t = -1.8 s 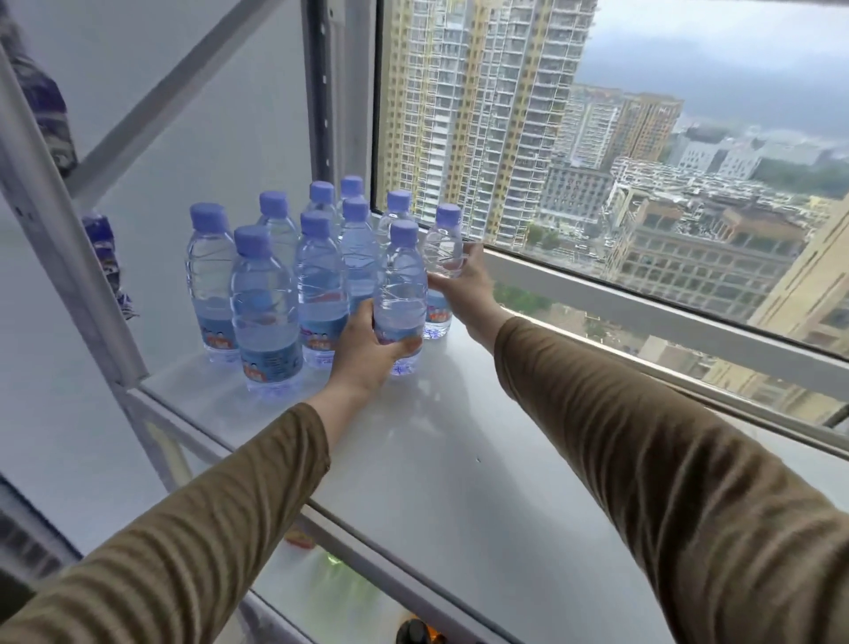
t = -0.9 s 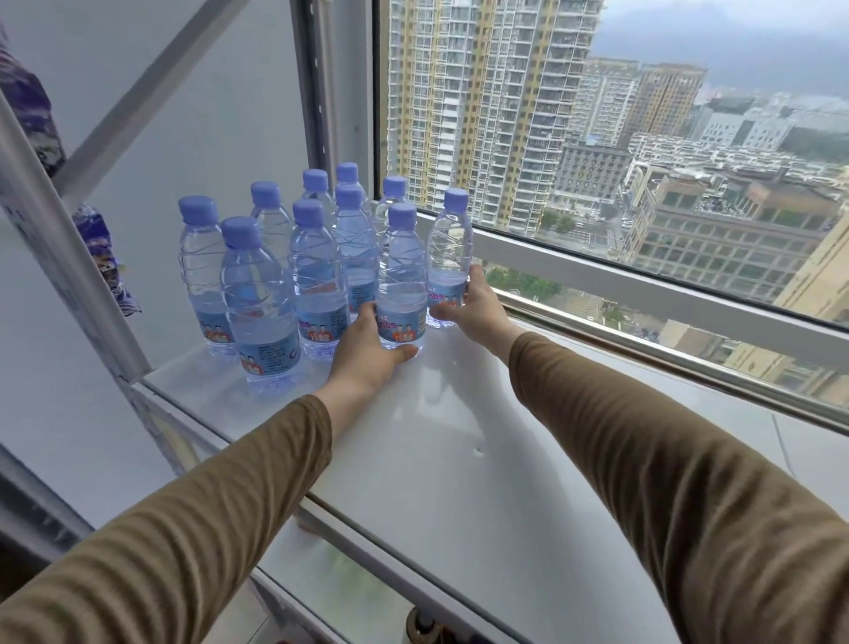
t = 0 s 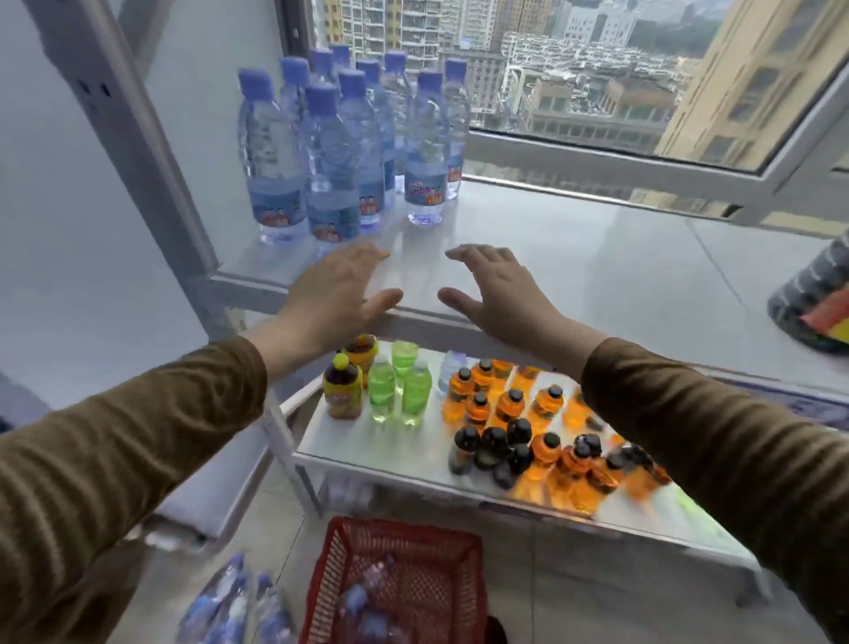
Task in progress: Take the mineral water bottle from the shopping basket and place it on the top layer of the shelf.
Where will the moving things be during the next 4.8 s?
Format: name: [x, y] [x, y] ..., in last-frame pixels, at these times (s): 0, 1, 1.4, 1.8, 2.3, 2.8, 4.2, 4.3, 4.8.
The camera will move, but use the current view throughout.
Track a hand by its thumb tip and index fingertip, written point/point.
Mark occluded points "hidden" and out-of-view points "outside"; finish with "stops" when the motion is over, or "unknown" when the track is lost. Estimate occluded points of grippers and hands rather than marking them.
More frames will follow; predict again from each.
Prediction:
mineral water bottle with blue cap: [365, 587] [365, 587] [365, 587] [365, 587] [364, 591] [372, 600] [326, 335] [331, 316] [376, 224]
mineral water bottle with blue cap: [382, 628] [382, 628] [382, 628] [382, 628] [394, 622] [392, 615] [453, 288] [466, 260] [440, 166]
left hand: [395, 290]/[381, 251] [305, 571]/[319, 528] [337, 586]/[343, 560] [366, 572]/[360, 570] [361, 584]/[359, 586] [374, 611]/[373, 595] [341, 394]/[323, 334] [347, 372]/[326, 311] [395, 274]/[366, 232]
right hand: [443, 295]/[452, 258] [375, 571]/[393, 542] [385, 607]/[390, 610] [390, 615]/[384, 614] [393, 594]/[410, 617] [385, 594]/[411, 600] [415, 283]/[464, 256] [428, 249]/[477, 226] [399, 159]/[450, 136]

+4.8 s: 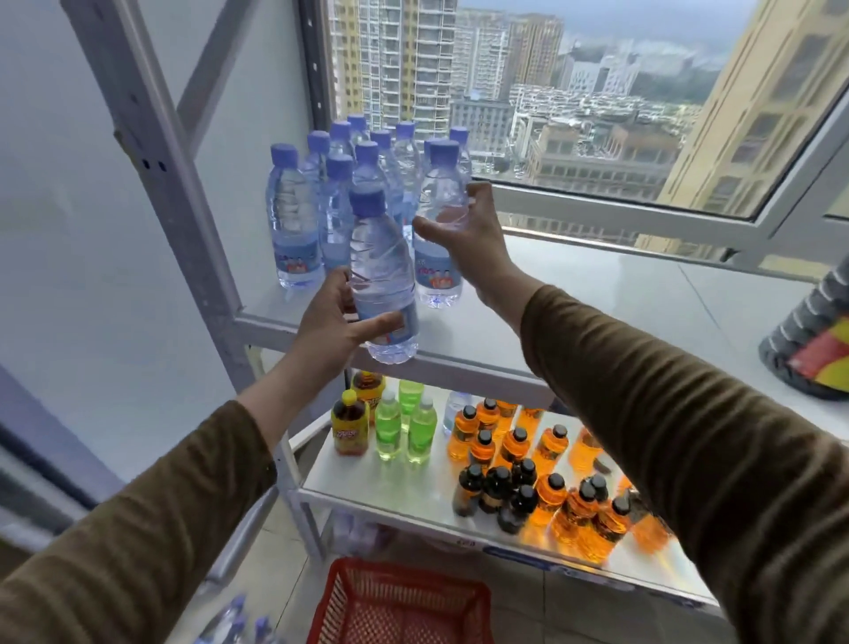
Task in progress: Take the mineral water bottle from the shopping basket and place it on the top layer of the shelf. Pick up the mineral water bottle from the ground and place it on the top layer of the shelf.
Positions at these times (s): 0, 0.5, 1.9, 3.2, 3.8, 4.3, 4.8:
mineral water bottle with blue cap: [383, 276] [408, 253] [397, 240] hidden hidden hidden hidden
mineral water bottle with blue cap: [440, 226] [430, 224] [423, 218] hidden hidden hidden hidden
mineral water bottle with blue cap: [222, 623] [222, 623] [222, 623] [222, 623] [222, 623] [222, 623] [213, 638]
mineral water bottle with blue cap: [267, 632] [267, 632] [267, 632] [267, 632] [267, 632] [267, 632] outside
left hand: [400, 320]/[375, 281] [416, 290]/[395, 263] [417, 302]/[380, 274] [14, 586]/[14, 530] [6, 636]/[29, 590] outside/[147, 630] outside/[200, 636]
right hand: [405, 220]/[451, 198] [399, 223]/[433, 197] [422, 285]/[431, 254] [150, 537]/[156, 498] [138, 603]/[162, 571] [234, 641]/[257, 628] outside/[274, 642]

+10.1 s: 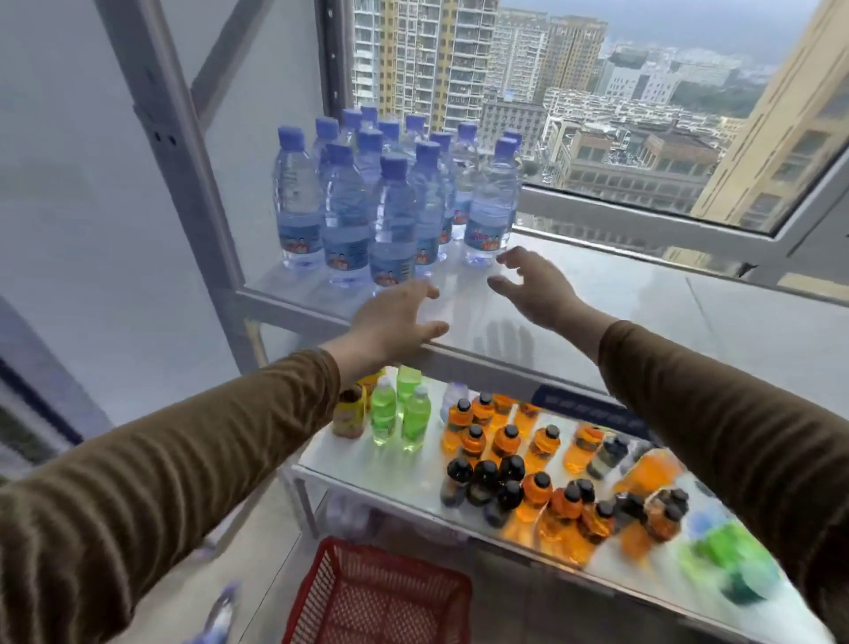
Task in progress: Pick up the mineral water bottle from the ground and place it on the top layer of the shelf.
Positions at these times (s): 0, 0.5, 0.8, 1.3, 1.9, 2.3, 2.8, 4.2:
mineral water bottle with blue cap: outside outside outside outside outside outside outside [44, 440]
mineral water bottle with blue cap: [220, 615] [220, 615] [220, 615] [220, 615] [220, 615] [220, 615] [213, 631] [127, 424]
left hand: [445, 325]/[432, 293] [223, 387]/[214, 341] [108, 453]/[112, 398] [35, 536]/[58, 495] outside/[106, 617] outside outside [22, 504]/[27, 448]
right hand: [491, 282]/[502, 266] [316, 383]/[325, 338] [213, 449]/[223, 395] [121, 541]/[144, 506] [175, 619]/[193, 603] [203, 629]/[218, 624] [203, 614]/[224, 617] [78, 400]/[165, 386]

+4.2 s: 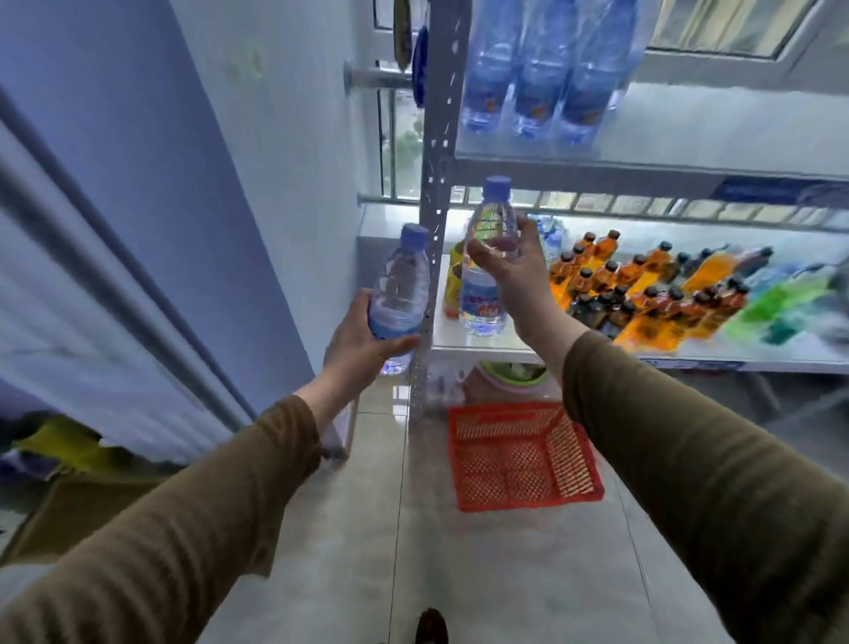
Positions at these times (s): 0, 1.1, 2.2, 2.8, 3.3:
mineral water bottle with blue cap: [399, 297] [657, 132] [653, 76] [640, 80] [635, 74]
mineral water bottle with blue cap: [488, 258] [778, 86] [650, 50] [631, 54] [632, 52]
left hand: [421, 341]/[389, 307] [691, 177]/[635, 145] [672, 115]/[639, 89] [650, 139]/[622, 114] [644, 132]/[617, 109]
right hand: [462, 240]/[495, 225] [760, 62]/[776, 50] [634, 45]/[639, 25] [619, 114]/[620, 88] [622, 109]/[623, 83]

